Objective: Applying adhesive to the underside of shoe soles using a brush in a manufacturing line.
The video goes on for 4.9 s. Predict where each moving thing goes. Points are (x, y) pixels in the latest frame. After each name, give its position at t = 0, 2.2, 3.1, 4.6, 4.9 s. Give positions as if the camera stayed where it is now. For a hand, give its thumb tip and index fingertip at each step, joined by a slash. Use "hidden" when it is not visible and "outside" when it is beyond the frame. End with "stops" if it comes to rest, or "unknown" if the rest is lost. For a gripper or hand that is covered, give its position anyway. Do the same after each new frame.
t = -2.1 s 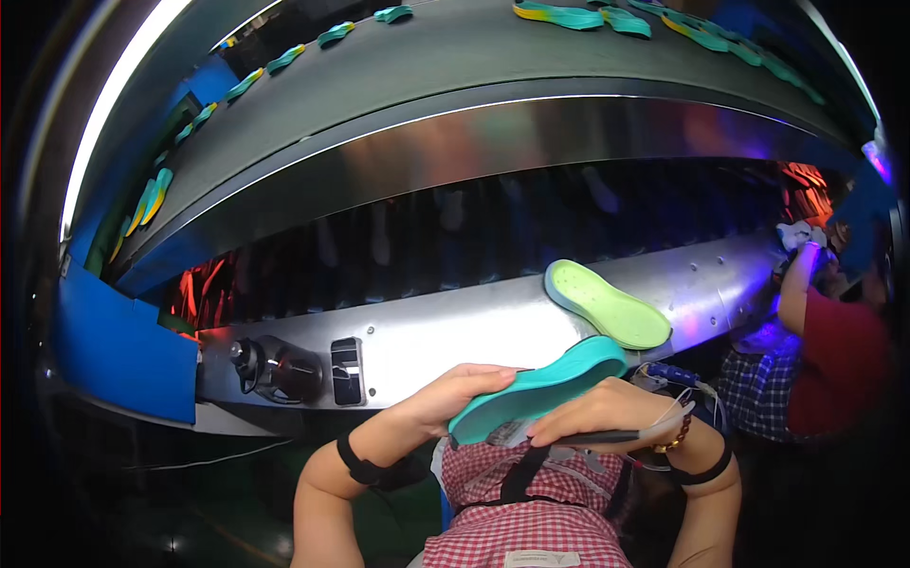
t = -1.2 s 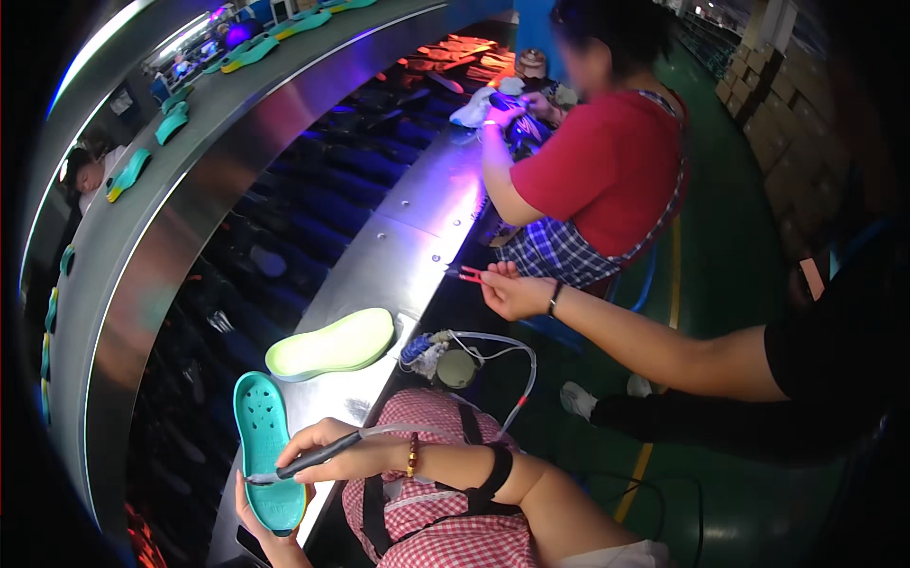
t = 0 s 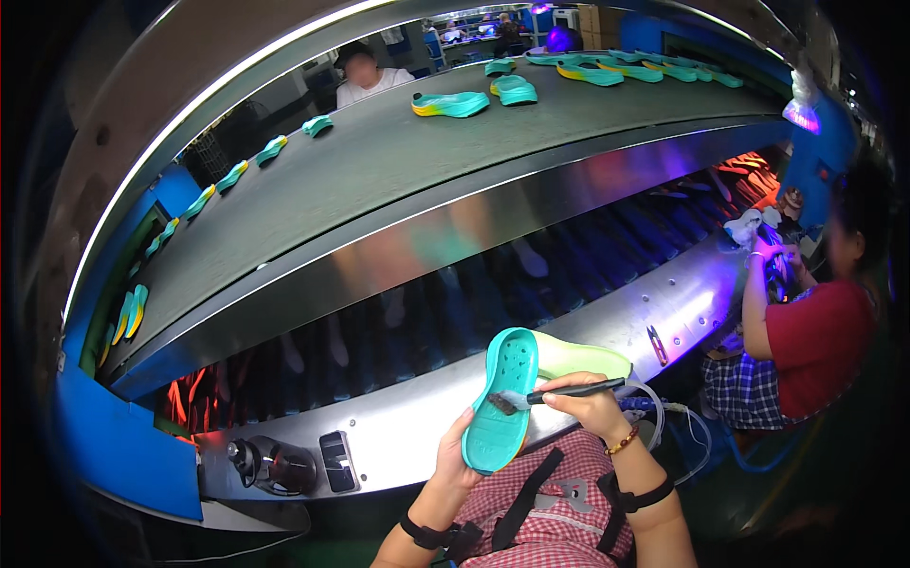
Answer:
black glue brush with feed tube: (555, 393) (524, 374) (510, 417) (516, 417) (521, 413)
teal and yellow shoe sole: (502, 400) (160, 269) stops
left hand: (471, 409)/(500, 397) (520, 375)/(527, 383) (504, 420)/(514, 423) (512, 424)/(523, 427) (519, 420)/(530, 424)
right hand: (548, 403)/(542, 392) (612, 430)/(607, 423) (657, 357)/(661, 358) (618, 422)/(619, 419) (611, 428)/(618, 421)

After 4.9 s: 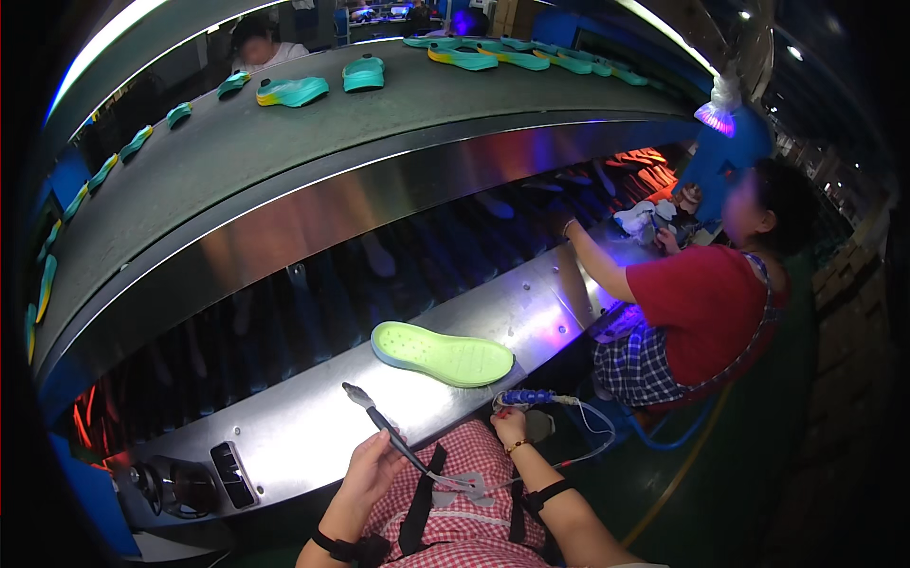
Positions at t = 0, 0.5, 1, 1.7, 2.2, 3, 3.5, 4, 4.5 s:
black glue brush with feed tube: (384, 425) (377, 414) (409, 403) (412, 382) (405, 351) (483, 335) (451, 346) hidden hidden
teal and yellow shoe sole: (293, 91) (293, 91) (293, 91) (293, 91) (293, 91) (293, 91) (293, 91) (270, 103) (195, 157)
teal and yellow shoe sole: (364, 72) (364, 72) (364, 72) (364, 72) (364, 72) (364, 72) (364, 72) (345, 77) (280, 125)
left hand: (383, 432)/(396, 434) (377, 423)/(391, 424) (406, 401)/(418, 404) (419, 386)/(433, 391) (408, 354)/(425, 357) (437, 360)/(445, 344) (313, 101)/(287, 73) (347, 105)/(320, 92) (225, 172)/(200, 162)
right hand: (492, 420)/(498, 412) (541, 534)/(505, 520) outside outside outside (510, 357)/(486, 351) (496, 379)/(490, 379) (477, 383)/(470, 376) (467, 392)/(459, 387)

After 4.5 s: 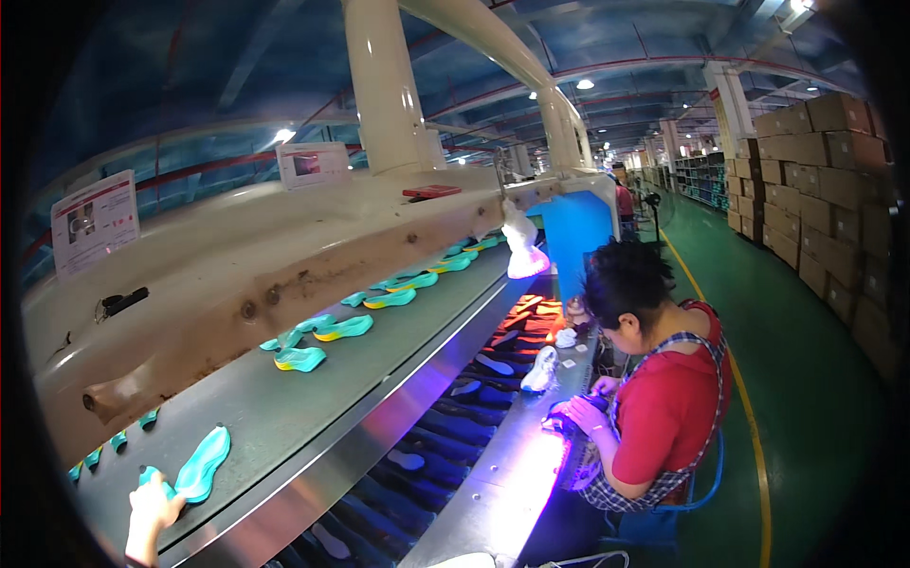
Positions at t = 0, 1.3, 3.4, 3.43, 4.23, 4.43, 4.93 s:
teal and yellow shoe sole: (155, 483) outside outside outside outside outside outside
teal and yellow shoe sole: (203, 463) (187, 496) stops
left hand: (182, 498)/(160, 488) outside outside outside outside outside outside

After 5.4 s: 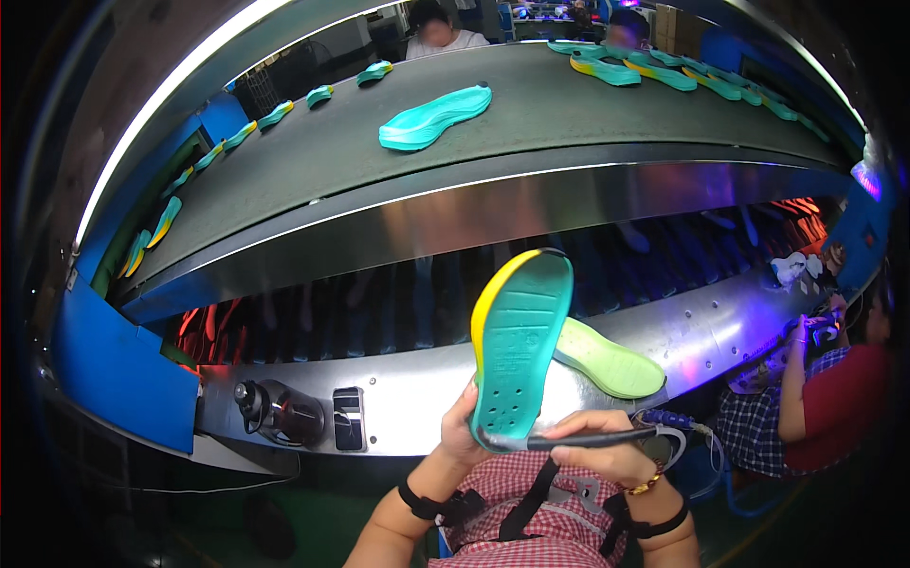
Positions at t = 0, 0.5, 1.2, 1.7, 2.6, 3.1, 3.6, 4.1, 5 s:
black glue brush with feed tube: (572, 440) (598, 447) (607, 439) (580, 415) (603, 439) (594, 423) (602, 441) (614, 451) (621, 425)
teal and yellow shoe sole: (519, 348) (561, 402) (529, 401) (518, 405) (488, 378) (522, 337) (531, 332) (580, 399) (556, 382)
left hand: (460, 383)/(515, 365) (516, 404)/(545, 403) (478, 385)/(516, 397) (459, 372)/(534, 365) (422, 359)/(501, 337) (468, 370)/(527, 340) (469, 366)/(527, 340) (547, 393)/(569, 396) (519, 379)/(552, 382)
right hand: (561, 451)/(552, 435) (581, 470)/(567, 456) (598, 454)/(591, 438) (562, 426)/(561, 414) (585, 464)/(575, 448) (579, 444)/(571, 424) (585, 457)/(574, 439) (606, 469)/(588, 460) (617, 442)/(600, 428)

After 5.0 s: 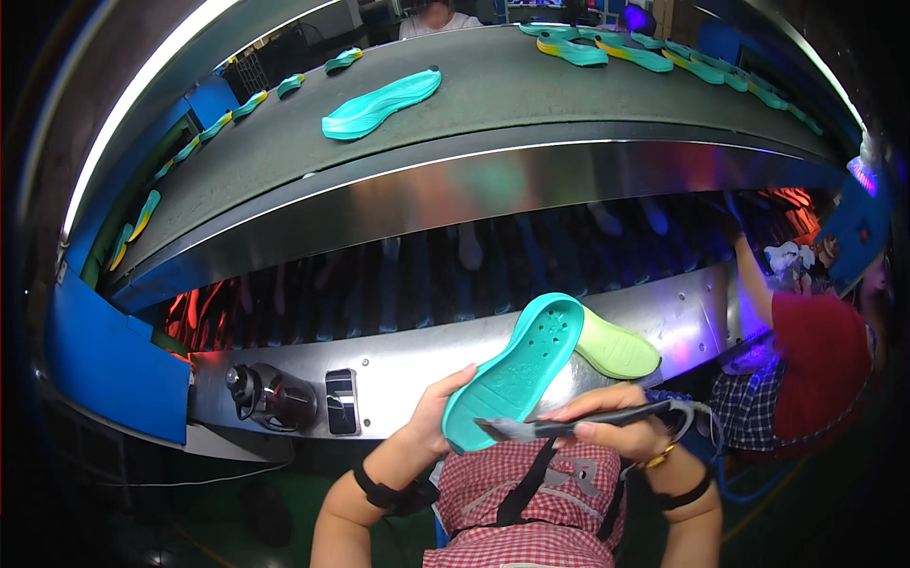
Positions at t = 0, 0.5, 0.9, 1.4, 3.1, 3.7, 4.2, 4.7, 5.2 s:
black glue brush with feed tube: (576, 423) (552, 442) (555, 439) (566, 441) (588, 412) (564, 425) (555, 415) (590, 382) (555, 410)
teal and yellow shoe sole: (515, 372) (526, 369) (532, 368) (543, 377) (539, 367) (536, 361) (532, 358) (530, 363) (521, 367)
left hand: (475, 368)/(511, 372) (488, 368)/(521, 369) (495, 368)/(528, 368) (507, 372)/(537, 374) (505, 360)/(536, 360) (501, 358)/(530, 357) (502, 358)/(531, 353) (499, 357)/(535, 354) (500, 359)/(527, 351)
right hand: (571, 441)/(553, 425) (548, 441)/(542, 430) (550, 451)/(546, 433) (565, 450)/(557, 437) (579, 416)/(573, 404) (563, 431)/(556, 415) (552, 420)/(549, 404) (575, 377)/(573, 365) (542, 401)/(540, 390)

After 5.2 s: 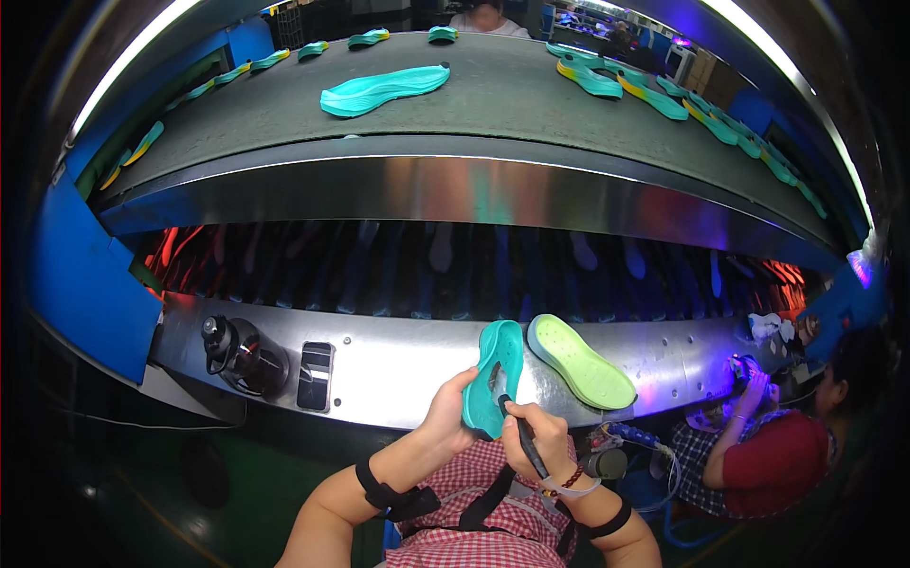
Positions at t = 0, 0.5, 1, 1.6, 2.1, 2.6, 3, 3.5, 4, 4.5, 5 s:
black glue brush with feed tube: (522, 430) (541, 425) (569, 377) (597, 400) (598, 380) (587, 394) (590, 398) (553, 401) (533, 456) (562, 434) (549, 477)
teal and yellow shoe sole: (493, 379) (489, 357) (493, 376) (493, 361) (177, 118) (163, 129) stops
teal and yellow shoe sole: (384, 89) (384, 89) (384, 89) (384, 89) (384, 89) (350, 103) (300, 240) (491, 415) (463, 391) (484, 410) (433, 378)
left hand: (476, 369)/(504, 366) (465, 355)/(494, 355) (465, 374)/(501, 373) (456, 371)/(490, 364) (168, 158)/(191, 132) (340, 120)/(331, 115) (277, 283)/(308, 252) (442, 379)/(512, 388) (420, 368)/(477, 363) (435, 370)/(506, 367) (359, 363)/(446, 339)
right hand: (511, 419)/(511, 409) (548, 419)/(533, 415) (573, 375)/(561, 368) (626, 394)/(608, 385) (628, 387)/(606, 371) (587, 404)/(583, 385) (590, 403)/(591, 388) (545, 409)/(541, 393) (517, 465)/(511, 452) (540, 449)/(531, 432) (535, 487)/(527, 473)

